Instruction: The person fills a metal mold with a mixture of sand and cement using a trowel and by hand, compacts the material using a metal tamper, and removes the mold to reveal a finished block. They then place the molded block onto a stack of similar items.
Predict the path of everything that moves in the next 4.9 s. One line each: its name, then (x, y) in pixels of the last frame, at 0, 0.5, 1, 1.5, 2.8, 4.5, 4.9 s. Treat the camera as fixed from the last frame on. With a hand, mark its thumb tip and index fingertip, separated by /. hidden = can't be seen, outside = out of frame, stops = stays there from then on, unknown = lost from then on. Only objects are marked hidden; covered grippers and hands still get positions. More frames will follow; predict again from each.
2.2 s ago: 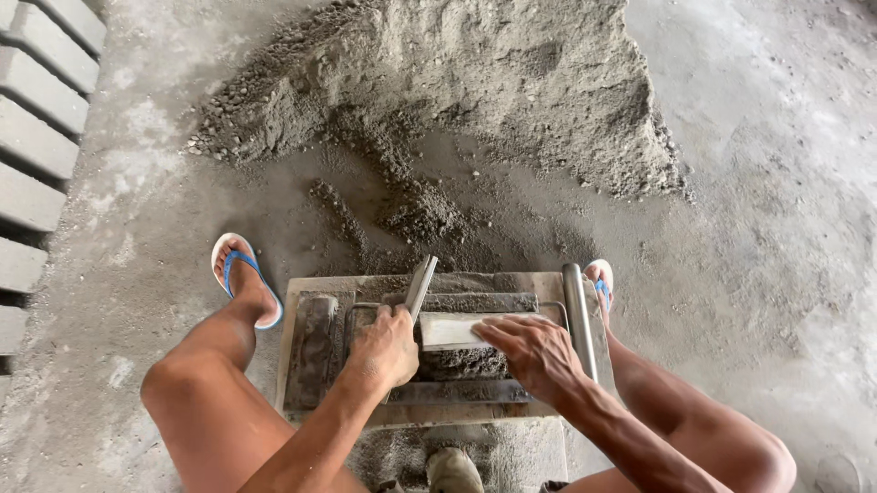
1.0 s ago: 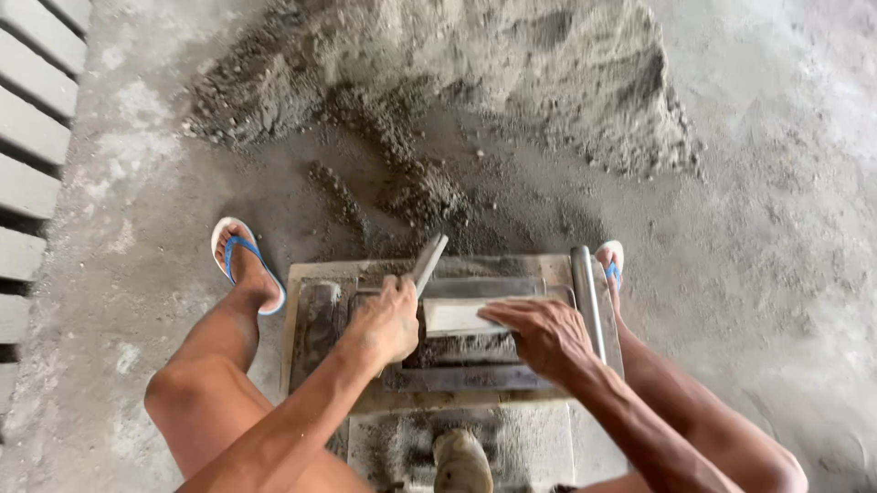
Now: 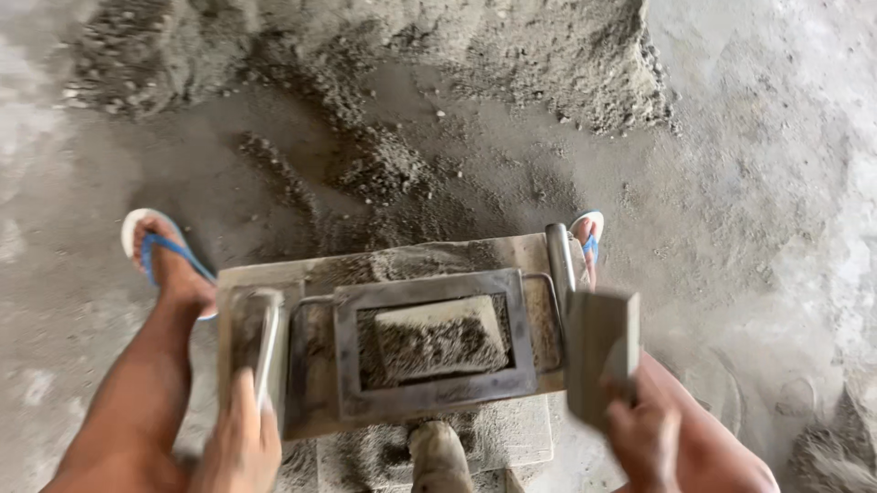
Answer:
metal scraper plate: (265, 349) (353, 194) (360, 185) stops
metal scraper plate: (602, 353) (492, 175) (434, 179) stops
steel tamping rod: (563, 294) (565, 307) (567, 320) (560, 311) (560, 311) (477, 441) (530, 419)
wooden press plate with handle: hidden hidden hidden hidden (397, 356) (431, 335) (430, 338)
left hand: (300, 389)/(300, 345) (365, 168)/(357, 168) (339, 252)/(349, 246) (81, 422)/(96, 404) (455, 376)/(424, 326) (402, 395)/(388, 308) (403, 399)/(384, 313)
right hand: (607, 387)/(606, 398) (498, 160)/(504, 165) (555, 302)/(557, 289) (68, 380)/(115, 383) (573, 286)/(587, 266) (480, 390)/(469, 410) (517, 436)/(499, 438)

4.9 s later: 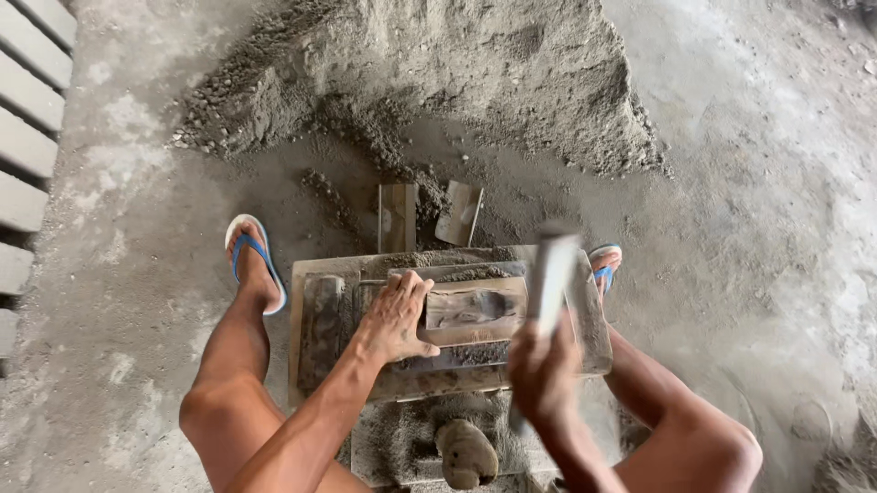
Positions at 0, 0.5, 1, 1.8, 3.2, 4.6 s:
steel tamping rod: (544, 322) (495, 364) (508, 373) (562, 329) stops
wooden press plate with handle: (463, 311) (464, 307) (474, 312) (479, 308) outside hidden
left hand: (440, 366)/(426, 293) (441, 361)/(429, 290) (446, 364)/(432, 288) (504, 338)/(488, 294) (264, 324)/(257, 296) (756, 362)/(726, 353)
right hand: (536, 325)/(523, 342) (523, 355)/(499, 354) (510, 347)/(496, 373) (589, 329)/(580, 315) (354, 339)/(346, 302) (725, 437)/(734, 449)

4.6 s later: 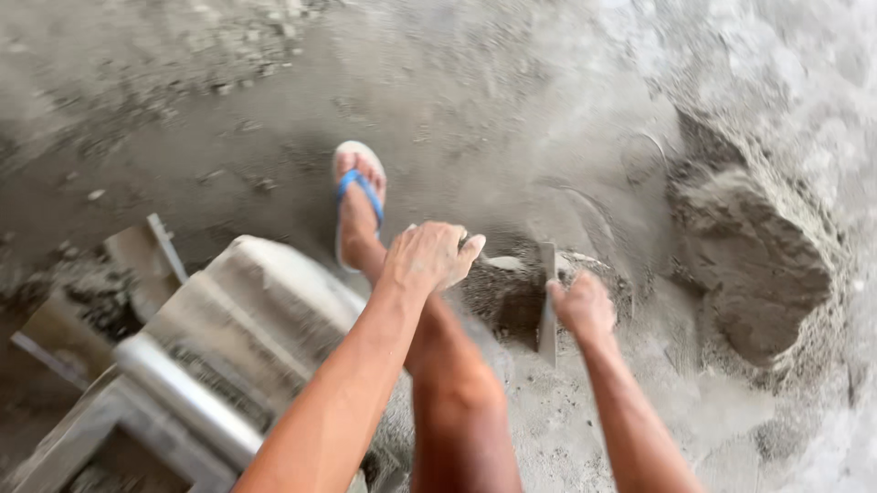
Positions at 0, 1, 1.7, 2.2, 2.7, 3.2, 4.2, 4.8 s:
long flat trowel blade: (548, 301) (558, 315) (319, 383) outside outside (136, 454) outside outside
left hand: (479, 250)/(462, 245) (558, 240)/(548, 237) outside/(21, 466) outside outside outside outside outside
right hand: (550, 293)/(569, 289) (556, 328)/(566, 328) (329, 431)/(344, 371) outside outside (145, 468)/(151, 404) outside outside

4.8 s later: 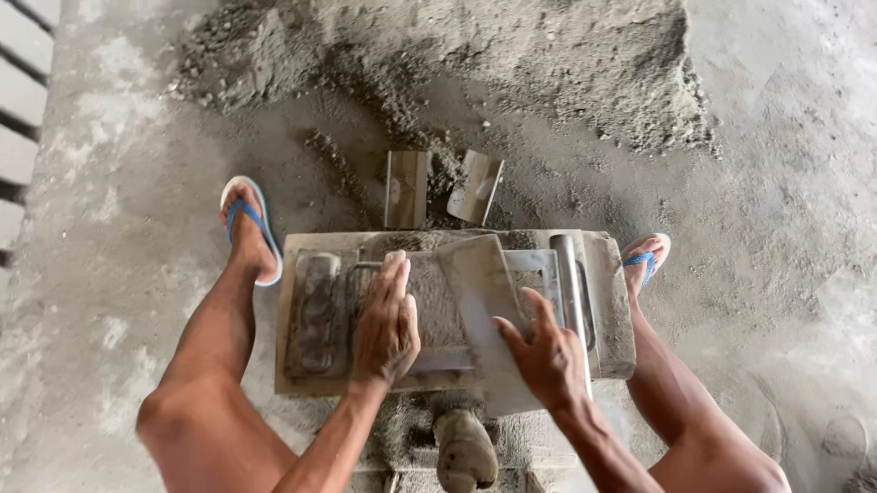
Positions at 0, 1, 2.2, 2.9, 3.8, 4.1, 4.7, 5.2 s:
steel tamping rod: (573, 322) (573, 322) (573, 322) (573, 322) (573, 322) (573, 322) (616, 342) (615, 339)
long flat trowel blade: (491, 323) (603, 303) (578, 330) (824, 473) hidden hidden hidden (826, 486)
dark metal mold lid with handle: (318, 312) (318, 312) (318, 312) hidden (332, 302) (333, 303) (445, 297) (473, 309)
left hand: (405, 305)/(406, 266) (426, 300)/(421, 259) (509, 298)/(519, 262) (867, 429)/(841, 415) (356, 316)/(317, 312) (357, 297)/(320, 312) (488, 329)/(462, 289) (531, 341)/(514, 291)
right hand: (502, 331)/(528, 301) (602, 312)/(622, 316) (599, 338)/(623, 322) (873, 492)/outside (417, 322)/(408, 306) (431, 322)/(427, 309) (617, 340)/(599, 355) (609, 339)/(593, 350)

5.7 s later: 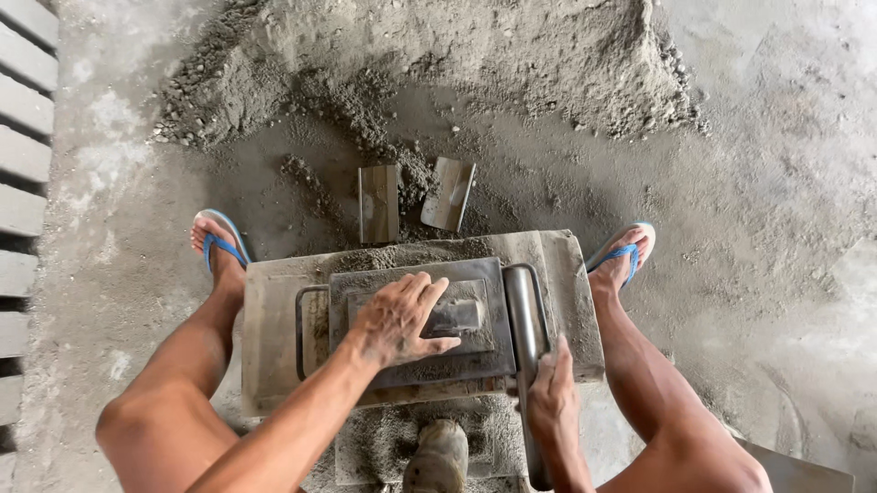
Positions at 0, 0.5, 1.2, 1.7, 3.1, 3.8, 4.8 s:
metal block mold with handles: (422, 323) (422, 323) (422, 323) (422, 323) (422, 323) (429, 340) outside
steel tamping rod: (530, 373) (472, 327) (432, 396) (430, 375) (445, 411) (570, 315) (569, 317)
dark metal mold lid with handle: (425, 319) (409, 322) (405, 340) (403, 335) (420, 334) (421, 332) outside
left hand: (455, 356)/(441, 288) (427, 374)/(397, 294) (397, 383)/(375, 302) (396, 387)/(374, 305) (398, 389)/(375, 301) (312, 292)/(316, 311) (335, 464)/(338, 492)
right hand: (555, 367)/(566, 344) (453, 342)/(458, 334) (389, 349)/(387, 373) (407, 361)/(409, 367) (420, 383)/(425, 407) (552, 306)/(574, 317) (580, 450)/(564, 458)

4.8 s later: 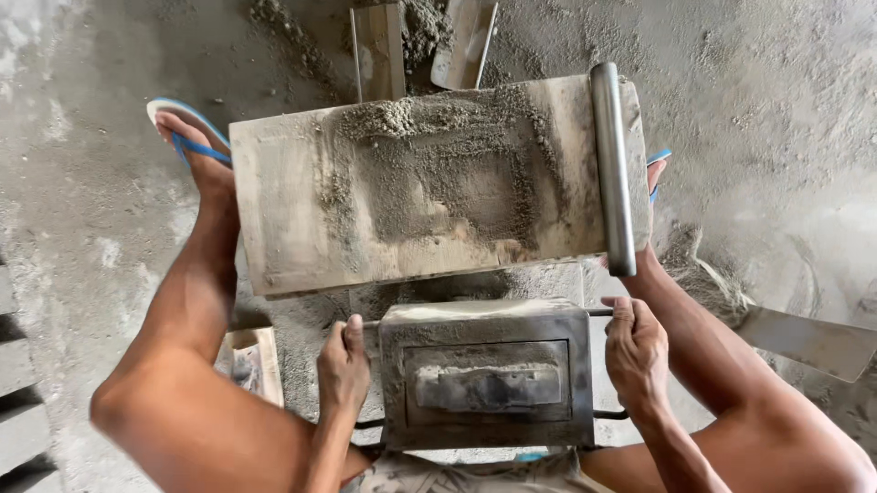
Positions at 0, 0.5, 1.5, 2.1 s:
metal block mold with handles: (485, 378) (461, 324) (463, 303) (463, 303)
dark metal mold lid with handle: (485, 383) (491, 415) (473, 340) (375, 219)
left hand: (355, 321)/(360, 347) (363, 280)/(360, 260) (525, 420)/(513, 363) (376, 259)/(329, 230)
right hand: (625, 300)/(601, 310) (561, 290)/(551, 298) (584, 417)/(582, 362) (384, 244)/(370, 187)

